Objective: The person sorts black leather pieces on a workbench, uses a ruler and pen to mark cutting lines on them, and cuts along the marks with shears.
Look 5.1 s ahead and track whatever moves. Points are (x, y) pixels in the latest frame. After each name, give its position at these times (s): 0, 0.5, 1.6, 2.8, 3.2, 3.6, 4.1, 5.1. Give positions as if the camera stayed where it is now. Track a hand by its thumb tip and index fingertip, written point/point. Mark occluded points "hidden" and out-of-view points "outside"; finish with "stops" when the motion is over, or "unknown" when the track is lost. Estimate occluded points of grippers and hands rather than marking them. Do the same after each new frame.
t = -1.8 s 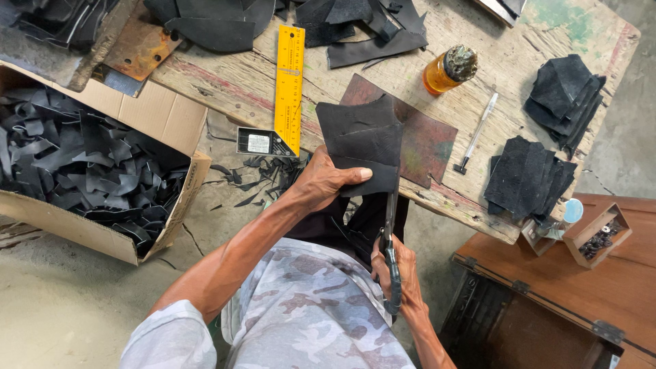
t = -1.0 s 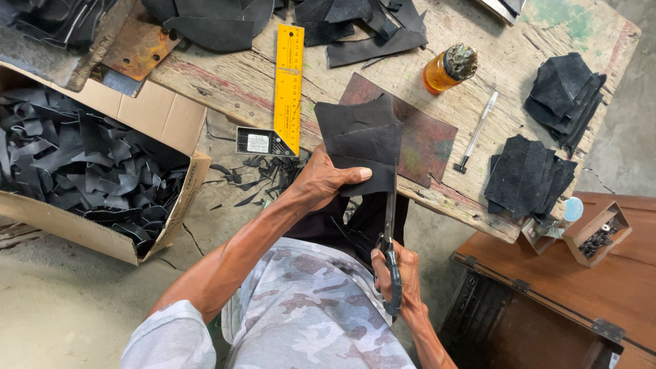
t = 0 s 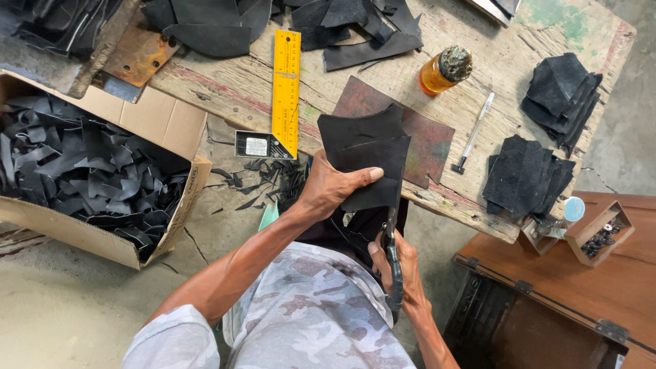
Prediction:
large black-handled shears: (391, 239) (389, 239) (388, 235) (390, 238) (390, 238) (396, 252) (398, 248) (394, 246)
wide black leather panel with curved edge: (367, 156) (365, 156) (366, 157) (370, 168) (369, 169) (375, 183) (374, 190) (373, 190)
left hand: (377, 172)/(374, 157) (379, 171)/(374, 158) (378, 172)/(375, 162) (379, 179)/(379, 167) (378, 177)/(376, 167) (379, 186)/(381, 182) (377, 193)/(376, 184) (375, 194)/(376, 182)
right hand: (371, 243)/(378, 250) (378, 254)/(378, 255) (368, 243)/(376, 252) (377, 247)/(377, 257) stops

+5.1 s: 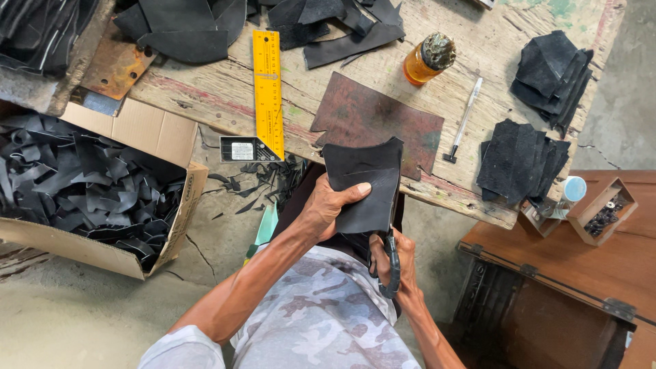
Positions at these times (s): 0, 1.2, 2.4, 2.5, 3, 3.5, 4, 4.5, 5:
large black-handled shears: (391, 240) (398, 239) (434, 146) (436, 133) (436, 122) (533, 131) (522, 173) (541, 150) (534, 160)
wide black leather panel with curved edge: (365, 184) (363, 202) (419, 19) outside outside stops
thin black leather offcut strip: hidden hidden hidden hidden hidden (409, 139) (352, 85) (289, 25) (309, 51)
left hand: (366, 189)/(366, 177) (364, 210)/(364, 188) (367, 13)/outside outside outside (411, 120)/(426, 90) (395, 116)/(423, 108) (293, 40)/(295, 23) (324, 78)/(313, 71)
right hand: (374, 237)/(370, 244) (368, 241)/(373, 250) (390, 180)/(406, 161) (390, 181)/(401, 156) (397, 192)/(401, 161) (462, 190)/(478, 182) (451, 188)/(471, 181) (450, 173)/(472, 167) (507, 193)/(502, 193)

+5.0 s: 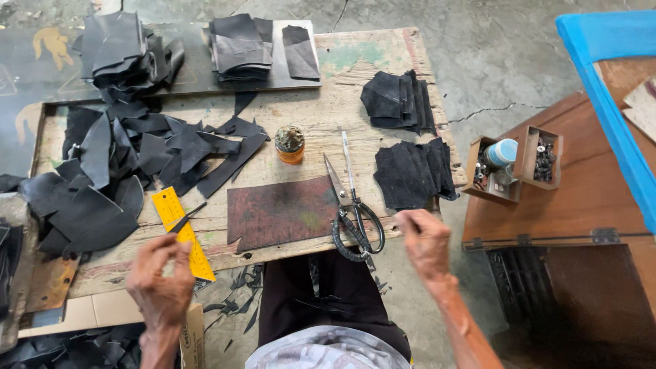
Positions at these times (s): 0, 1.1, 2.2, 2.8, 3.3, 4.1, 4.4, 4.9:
thin black leather offcut strip: (184, 220) (184, 240) stops
black leather piece with pointed edge band: hidden hidden (373, 144) (399, 216) (369, 213) (273, 270) (285, 270) (283, 270)
narrow textured black leather piece: hidden hidden hidden (432, 179) (456, 198) (322, 260) stops
left hand: (189, 244)/(179, 245) (261, 276)/(258, 261) (369, 142)/(356, 141) (398, 214)/(387, 191) (369, 216)/(352, 176) (293, 294)/(277, 258) (302, 299)/(285, 258) (305, 300)/(285, 259)
right hand: (398, 217)/(398, 217) (405, 193)/(425, 155) (417, 218)/(426, 176) (445, 178)/(444, 176) (442, 229)/(450, 207) (315, 293)/(322, 266) stops

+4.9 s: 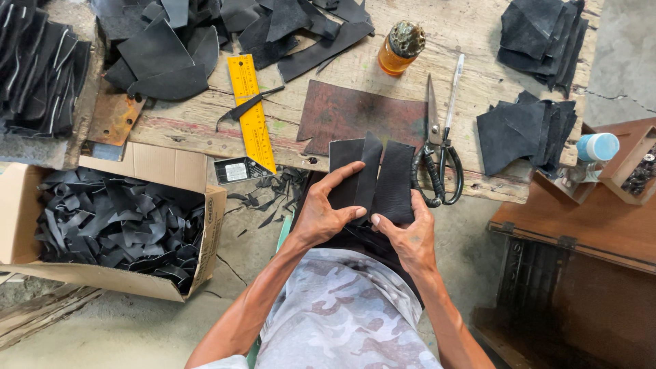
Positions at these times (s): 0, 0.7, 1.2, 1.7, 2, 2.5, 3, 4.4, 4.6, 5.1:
left hand: (364, 214)/(360, 164) (362, 212)/(359, 160) (363, 212)/(359, 160) (363, 213)/(359, 161) (363, 209)/(357, 161) (365, 205)/(352, 161) (365, 205)/(351, 162) (372, 201)/(367, 159) (370, 200)/(366, 162) (372, 209)/(364, 161)
right hand: (374, 215)/(389, 191) (375, 214)/(392, 192) (373, 213)/(390, 192) (374, 212)/(391, 192) (376, 211)/(390, 192) (374, 211)/(393, 195) (377, 211)/(397, 196) (388, 203)/(396, 181) stops

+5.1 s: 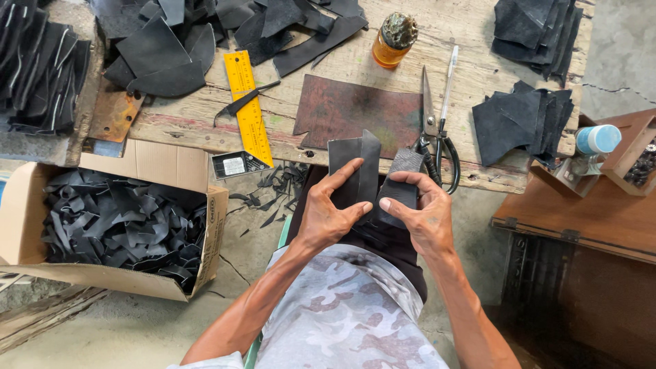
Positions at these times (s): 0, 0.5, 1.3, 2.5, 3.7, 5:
black leather piece with pointed edge band: (354, 173) (354, 173) (352, 180) (348, 193) (350, 199) (347, 205)
narrow textured black leather piece: (400, 188) (398, 187) (397, 188) (391, 194) (393, 196) (388, 209)
left hand: (368, 207)/(359, 160) (368, 204)/(359, 162) (367, 202)/(359, 167) (365, 195)/(364, 163) (360, 193)/(368, 169) (367, 193)/(368, 165)
right hand: (382, 202)/(392, 176) (372, 213)/(388, 180) (377, 207)/(386, 182) (382, 208)/(386, 182) (381, 206)/(388, 173) (381, 197)/(388, 173)

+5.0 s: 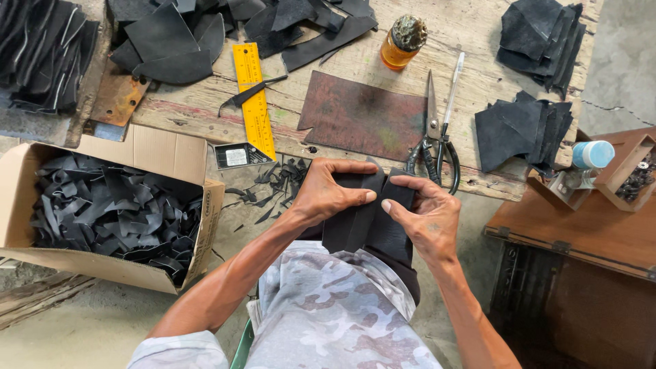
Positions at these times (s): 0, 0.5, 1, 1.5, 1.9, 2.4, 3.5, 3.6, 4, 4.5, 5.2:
black leather piece with pointed edge band: (351, 209) (353, 218) (351, 215) (352, 218) (353, 219) (353, 217) (347, 198) (346, 198) (349, 198) (341, 182) (357, 132)
narrow textured black leather piece: (392, 215) (393, 220) (391, 219) (393, 219) (390, 219) (389, 218) (387, 206) (385, 206) (389, 203) (380, 182) (366, 95)
left hand: (371, 198)/(374, 171) (374, 195)/(372, 169) (374, 195)/(372, 170) (372, 191)/(372, 172) (369, 187)/(367, 173) (370, 187)/(366, 173) (362, 188)/(363, 177) (365, 189)/(364, 181) (366, 187)/(365, 180) (358, 177)/(354, 164) (341, 129)/(331, 102)
right hand: (385, 203)/(394, 180) (385, 199)/(393, 174) (385, 198)/(394, 176) (387, 195)/(397, 170) (385, 194)/(394, 174) (383, 192)/(391, 174) (389, 192)/(384, 179) (385, 194)/(377, 189) (385, 199)/(380, 193) (366, 211)/(370, 216) (435, 165)/(453, 143)

